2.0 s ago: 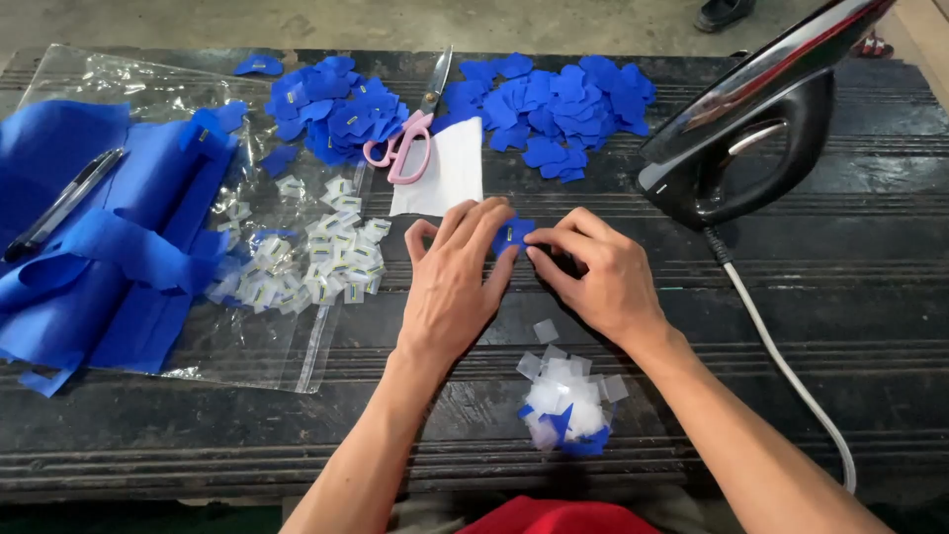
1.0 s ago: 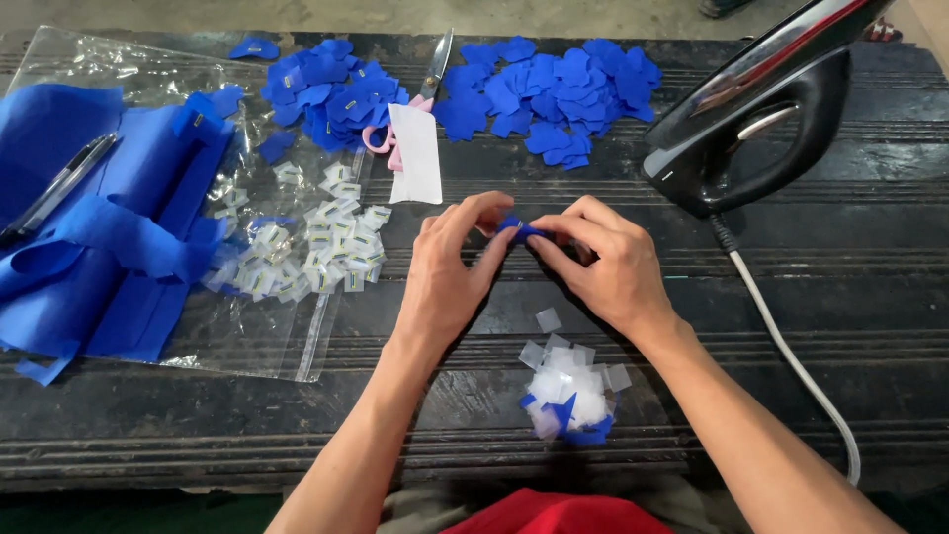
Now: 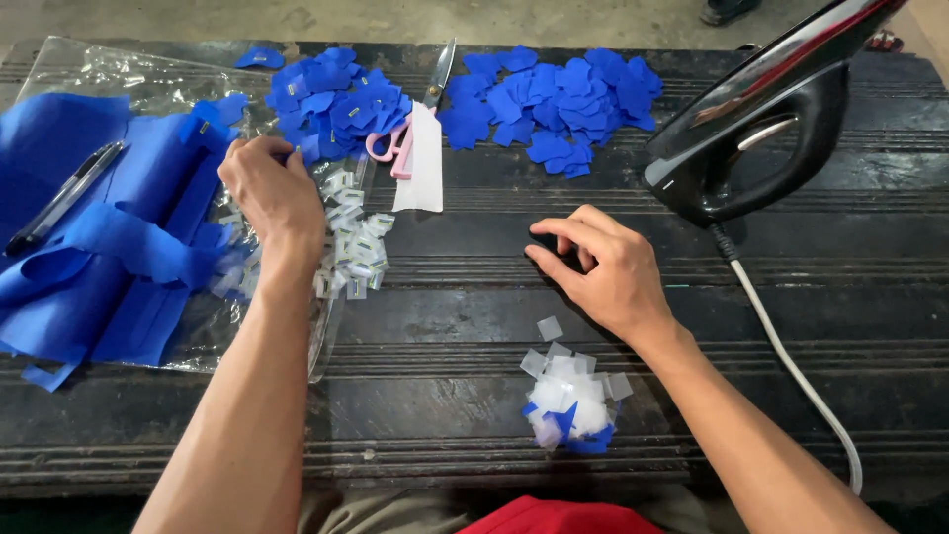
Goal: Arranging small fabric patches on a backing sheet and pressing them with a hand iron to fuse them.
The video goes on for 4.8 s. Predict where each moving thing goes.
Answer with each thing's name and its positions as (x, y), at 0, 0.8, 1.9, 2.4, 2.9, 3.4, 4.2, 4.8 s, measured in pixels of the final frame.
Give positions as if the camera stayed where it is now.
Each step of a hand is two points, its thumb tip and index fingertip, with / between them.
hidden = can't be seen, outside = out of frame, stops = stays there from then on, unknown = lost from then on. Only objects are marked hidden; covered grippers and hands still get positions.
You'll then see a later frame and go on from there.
blue fabric patch: hidden hidden (417, 100) (409, 97) (419, 79) (534, 222) (518, 222) (509, 232)
blue fabric patch: hidden hidden (420, 100) (412, 97) (420, 77) (541, 215) (559, 209) (555, 156)
left hand: (295, 158)/(291, 153) (311, 154)/(309, 152) (410, 115)/(404, 94) (396, 98)/(402, 74) (390, 73)/(384, 47) (522, 210)/(524, 161) (504, 219)/(512, 205) (504, 218)/(511, 210)
right hand: (534, 249)/(533, 230) (536, 244)/(534, 232) (538, 241)/(536, 237) (537, 241)/(535, 237) (539, 238)/(535, 236) (561, 219)/(557, 197) (577, 209)/(570, 198) (557, 160)/(575, 131)

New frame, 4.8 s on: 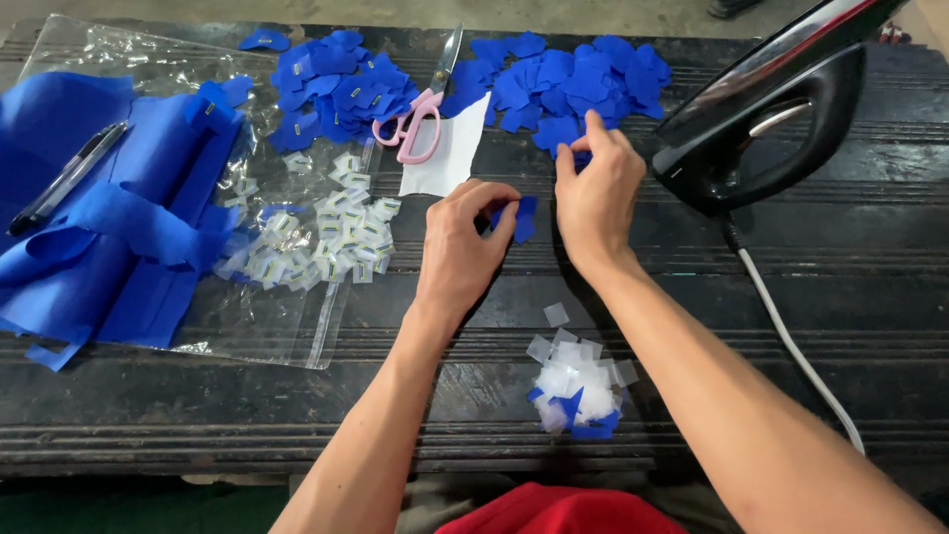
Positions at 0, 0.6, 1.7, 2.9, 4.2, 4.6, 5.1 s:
blue fabric patch: (517, 218) (533, 214) (531, 221) (532, 221) (547, 222) stops
left hand: (513, 204)/(520, 195) (519, 213)/(522, 199) (520, 213)/(521, 212) (382, 204)/(379, 207) (535, 203)/(549, 189) (540, 200)/(541, 188) (551, 209)/(549, 197)
right hand: (567, 147)/(586, 117) (551, 218)/(555, 206) (551, 223)/(545, 214) (548, 229)/(544, 218) (551, 228)/(549, 212) (547, 219)/(555, 194) (548, 221)/(559, 197)

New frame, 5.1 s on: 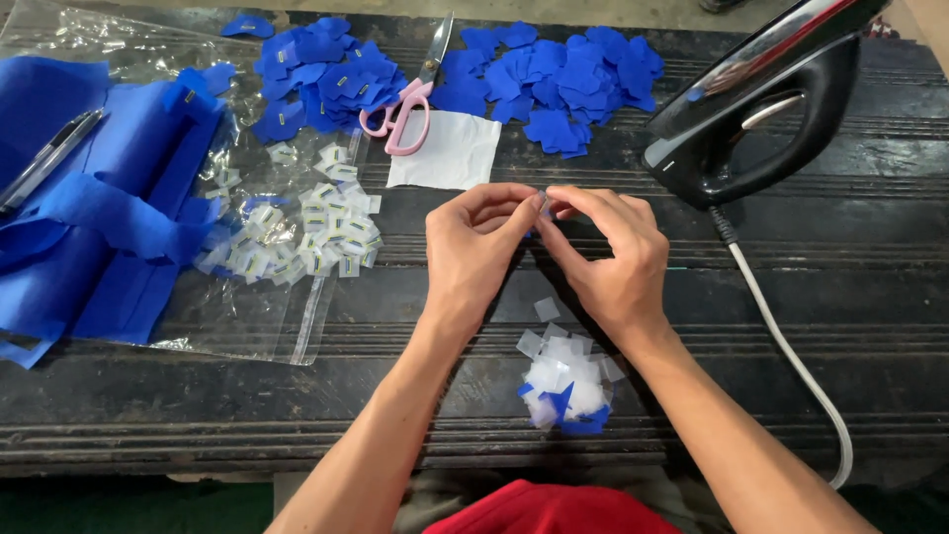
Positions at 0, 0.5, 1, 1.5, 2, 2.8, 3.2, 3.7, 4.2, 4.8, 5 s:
blue fabric patch: (531, 227) (531, 227) (531, 227) (531, 227) (524, 212) stops
small translucent logo label: (543, 203) (532, 206) (532, 216) (533, 210) (543, 203) (520, 214) stops
left hand: (540, 202)/(538, 190) (526, 204)/(518, 190) (527, 210)/(526, 190) (523, 212)/(528, 197) (515, 228)/(512, 202) stops
right hand: (537, 214)/(548, 190) (530, 224)/(544, 216) (532, 226)/(537, 217) (528, 228)/(534, 219) (546, 216)/(548, 206) (522, 220)/(524, 196) stops

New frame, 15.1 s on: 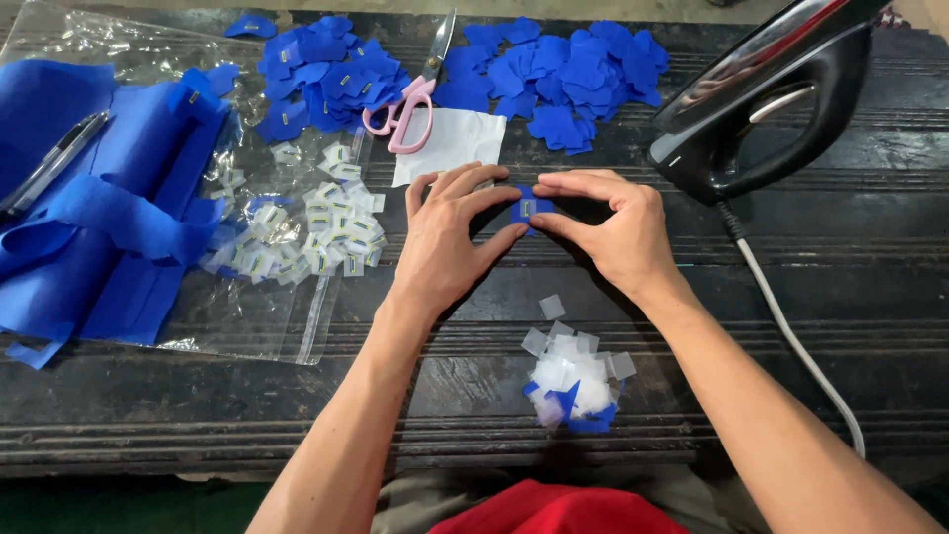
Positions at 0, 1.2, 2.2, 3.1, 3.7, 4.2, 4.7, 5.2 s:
white pressing sheet: (449, 147) (453, 154) (532, 198) (533, 210) stops
black and chrome clothes iron: (771, 93) (771, 93) (771, 93) (771, 93) (771, 93) (771, 93) (693, 90) (656, 194)
left hand: (522, 230)/(520, 198) (476, 207)/(474, 147) (571, 248)/(547, 211) (501, 206)/(494, 177) (546, 243)/(499, 187) stops
right hand: (528, 218)/(535, 179) (549, 211)/(556, 178) (588, 169)/(554, 176) (560, 219)/(572, 200) (616, 191)/(616, 164) (782, 142)/(853, 125) (737, 80)/(758, 53) (644, 148)/(676, 124)

